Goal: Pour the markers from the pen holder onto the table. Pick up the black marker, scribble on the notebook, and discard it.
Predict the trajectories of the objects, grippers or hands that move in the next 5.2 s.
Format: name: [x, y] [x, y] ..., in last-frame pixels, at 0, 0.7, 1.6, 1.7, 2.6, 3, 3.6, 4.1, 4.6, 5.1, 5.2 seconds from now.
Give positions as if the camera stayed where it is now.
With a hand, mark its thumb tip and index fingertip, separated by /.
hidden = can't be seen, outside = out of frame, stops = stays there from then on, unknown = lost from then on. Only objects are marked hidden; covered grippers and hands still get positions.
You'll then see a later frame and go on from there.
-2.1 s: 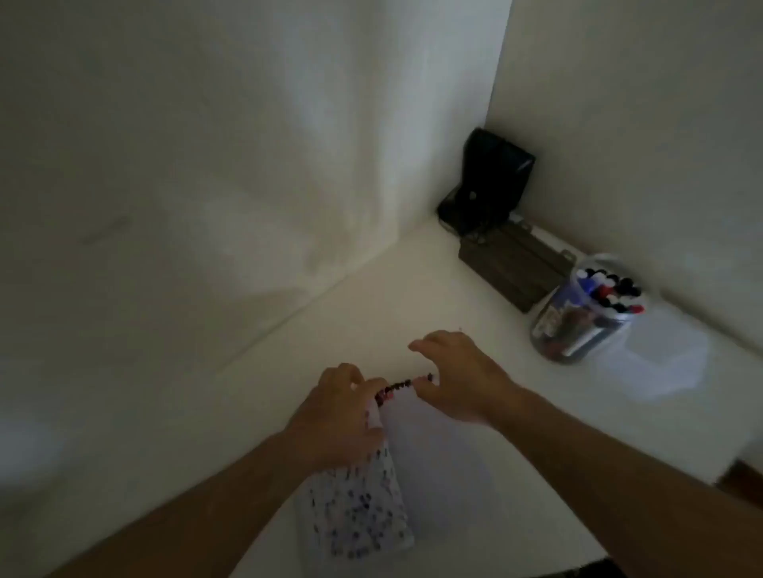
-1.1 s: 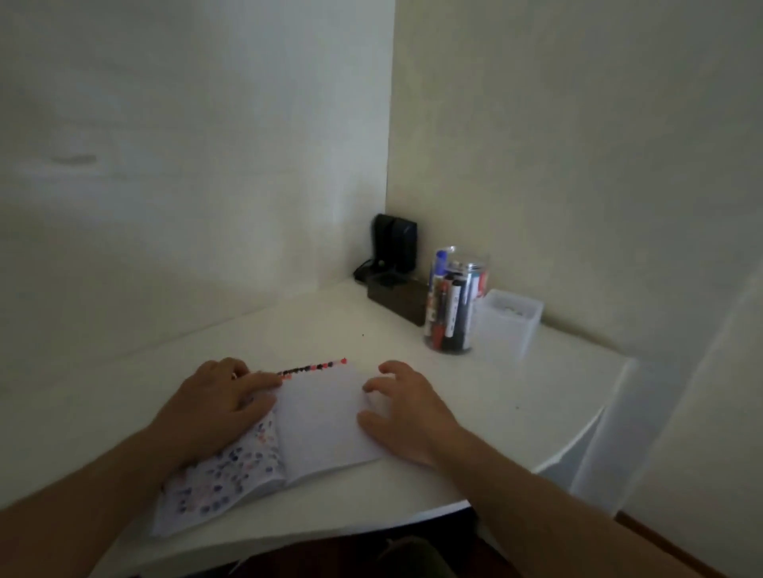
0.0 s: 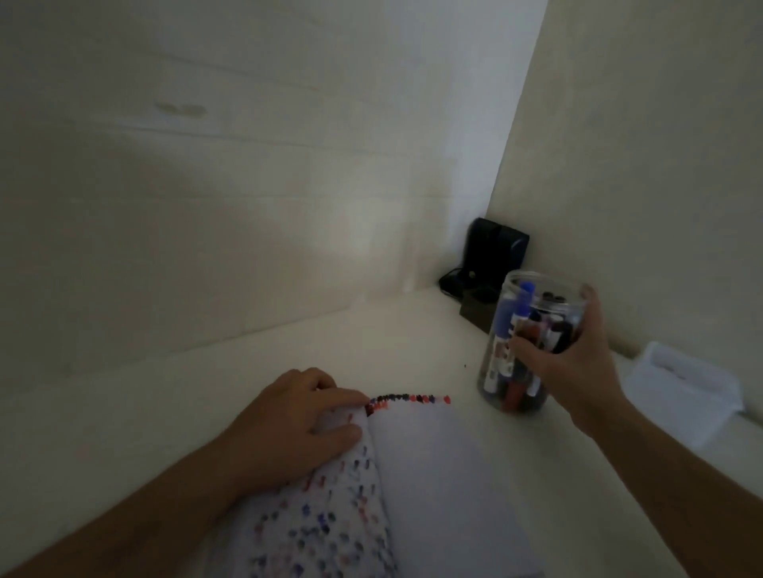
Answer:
clear plastic pen holder: [531, 342] [426, 331] [415, 339] [427, 333] [423, 336] [443, 330] [473, 324] [529, 320] [569, 319] [578, 324] [567, 324]
all-black marker: hidden hidden hidden hidden hidden hidden hidden [520, 355] [500, 382] [516, 419] [516, 419]
white marker with light blue end: hidden hidden hidden hidden hidden [428, 351] [426, 356] [414, 379] stops
thick marker with blue cap: [519, 324] [403, 351] [292, 358] [293, 363] [267, 331] stops
bunch of assorted markers: [531, 355] [438, 339] [424, 339] [436, 332] [390, 344] [365, 354] [318, 362] [326, 367] [332, 368] [329, 366] [319, 366]
left hand: [360, 425]/[369, 394] [326, 373]/[323, 338] [230, 365]/[242, 350] [236, 375]/[246, 339] [293, 374]/[300, 345] [325, 394]/[307, 321] [326, 391]/[297, 321] [331, 401]/[307, 328] [333, 406]/[314, 333] [355, 430]/[360, 366] [366, 453]/[376, 386]
right hand: [513, 347]/[578, 283] [424, 385]/[442, 296] [431, 381]/[415, 303] [451, 369]/[428, 296] [452, 369]/[424, 297] [467, 376]/[446, 293] [512, 367]/[478, 294] [591, 349]/[523, 284] [626, 345]/[553, 290] [542, 346]/[600, 303] [537, 368]/[595, 319]

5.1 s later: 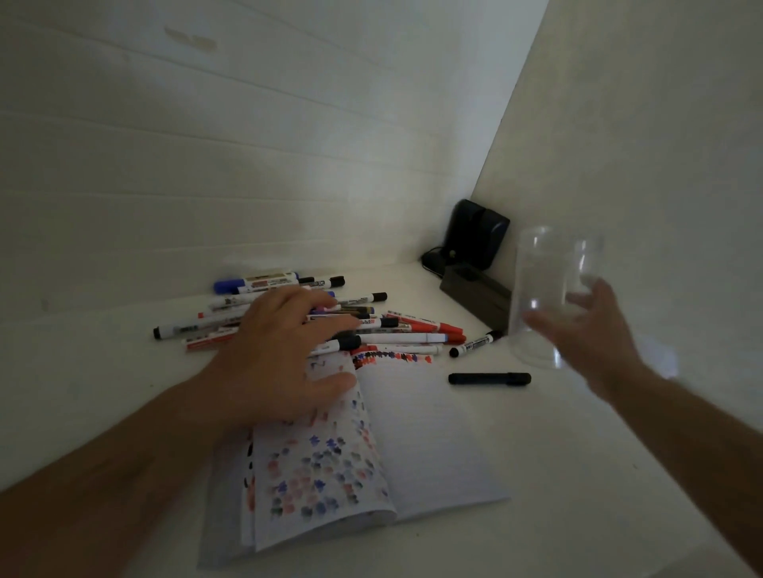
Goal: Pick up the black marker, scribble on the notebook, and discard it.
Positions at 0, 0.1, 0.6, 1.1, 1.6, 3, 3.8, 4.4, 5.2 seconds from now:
clear plastic pen holder: [553, 296] [542, 296] [545, 313] stops
all-black marker: [489, 379] [489, 379] [489, 379] [481, 380] [401, 349] [427, 337] [422, 344] [423, 345] [437, 328]
left hand: [352, 373]/[357, 317] [362, 393]/[371, 337] [344, 399]/[379, 393] [390, 407]/[379, 405] [392, 373]/[394, 341] [388, 405]/[400, 355] [403, 405]/[403, 358] [402, 406]/[401, 358] [380, 347]/[384, 336]
right hand: [521, 312]/[573, 278] [513, 333]/[567, 293] [518, 320]/[566, 323] [493, 376]/[476, 363] [378, 339]/[398, 343] [398, 337]/[409, 341] [392, 345]/[408, 353] [393, 346]/[410, 355] [414, 325]/[426, 332]

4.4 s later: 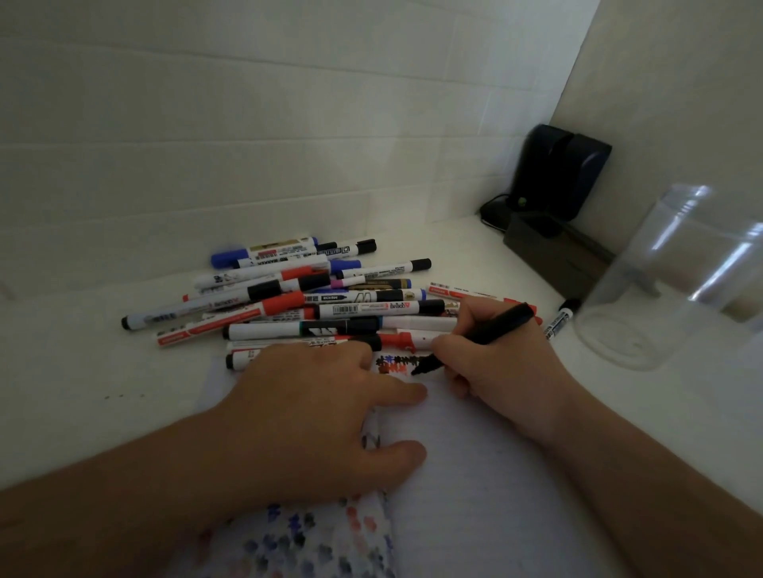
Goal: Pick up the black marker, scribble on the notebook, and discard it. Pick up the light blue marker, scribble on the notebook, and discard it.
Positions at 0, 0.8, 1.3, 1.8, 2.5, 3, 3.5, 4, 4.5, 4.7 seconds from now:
all-black marker: [477, 336] [495, 320] [431, 323] [415, 329] outside outside hidden hidden hidden hidden
white marker with light blue end: [429, 323] [429, 323] [429, 323] [429, 323] [429, 323] [429, 323] [429, 323] [429, 323] [428, 322] [452, 307]
left hand: [438, 445]/[441, 360] [405, 350]/[409, 334] [395, 331]/[415, 300] [387, 313]/[385, 327] outside outside outside [406, 315]/[428, 315] [415, 334]/[402, 306] [395, 296]/[393, 254]
right hand: [431, 338]/[456, 354] [457, 320]/[478, 329] [472, 308]/[429, 311] [445, 313]/[447, 328] outside outside outside [464, 318]/[448, 298] [450, 319]/[428, 308] [482, 302]/[449, 302]

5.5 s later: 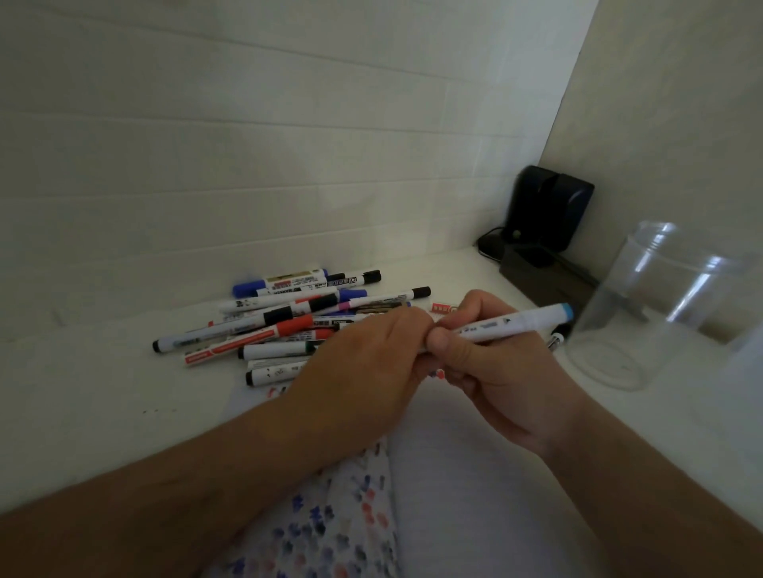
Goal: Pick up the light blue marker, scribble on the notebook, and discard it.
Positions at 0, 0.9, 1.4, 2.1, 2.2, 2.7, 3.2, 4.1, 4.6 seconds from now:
white marker with light blue end: [495, 328] [498, 339] [484, 346] [486, 346] [484, 347] [485, 347] [500, 325] [455, 333] [444, 328]
left hand: [443, 347]/[432, 343] [434, 413]/[398, 364] [432, 416]/[398, 367] [432, 414]/[397, 371] [434, 413]/[398, 370] [434, 412]/[405, 357] [422, 359]/[421, 342] [401, 338]/[403, 344] [402, 330]/[401, 345]
right hand: [427, 344]/[448, 337] [441, 360]/[453, 353] [434, 360]/[452, 368] [436, 364]/[453, 371] [433, 363]/[452, 370] [433, 367]/[454, 372] [462, 316]/[485, 335] [461, 318]/[433, 329] [442, 309]/[432, 325]

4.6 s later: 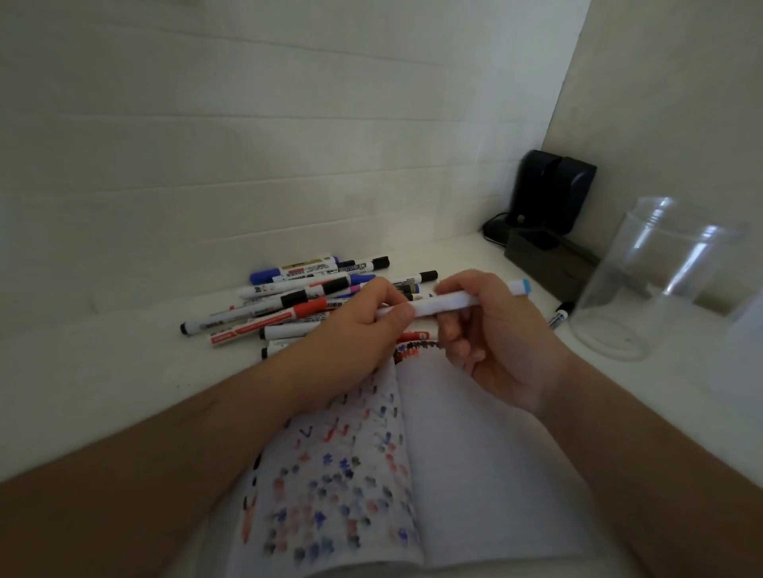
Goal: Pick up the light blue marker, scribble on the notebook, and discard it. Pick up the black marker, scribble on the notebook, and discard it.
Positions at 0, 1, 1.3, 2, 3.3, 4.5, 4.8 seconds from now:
white marker with light blue end: [451, 301] outside outside hidden hidden hidden hidden
white marker with black cap: [335, 341] [335, 341] [335, 341] [335, 341] [448, 311] [482, 309] [476, 314]
left hand: [411, 305]/[411, 319] outside outside [339, 344]/[339, 328] [427, 334]/[436, 330] [441, 384]/[420, 342] [441, 385]/[419, 342]
right hand: [449, 284]/[440, 299] outside outside [391, 313]/[379, 298] [426, 296]/[431, 312] [436, 331]/[446, 327] [431, 333]/[455, 338]

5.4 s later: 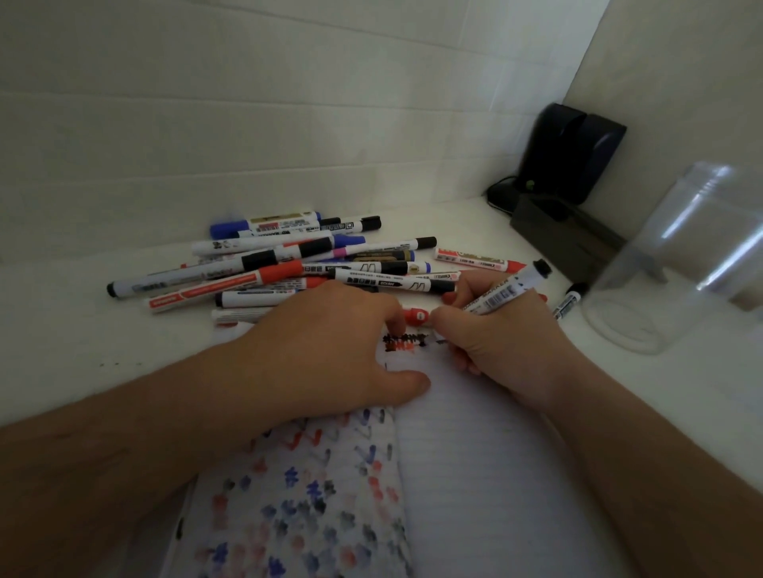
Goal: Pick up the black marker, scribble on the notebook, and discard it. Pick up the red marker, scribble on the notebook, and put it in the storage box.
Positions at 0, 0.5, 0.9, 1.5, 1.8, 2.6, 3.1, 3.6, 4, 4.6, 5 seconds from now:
white marker with black cap: [491, 303] [495, 301] [493, 301] [538, 270] [488, 273] [453, 266] outside outside outside hidden hidden
left hand: [439, 379]/[414, 325] [441, 379]/[415, 324] [440, 378]/[413, 325] [418, 326]/[404, 294] [390, 282]/[415, 258] [397, 258]/[414, 267] outside outside outside outside [363, 282]/[403, 274]
right hand: [434, 313]/[458, 324] [437, 314]/[460, 323] [433, 316]/[458, 323] [471, 270]/[502, 277] [513, 256]/[478, 267] [464, 253]/[456, 263] outside outside outside outside [440, 313]/[439, 301]

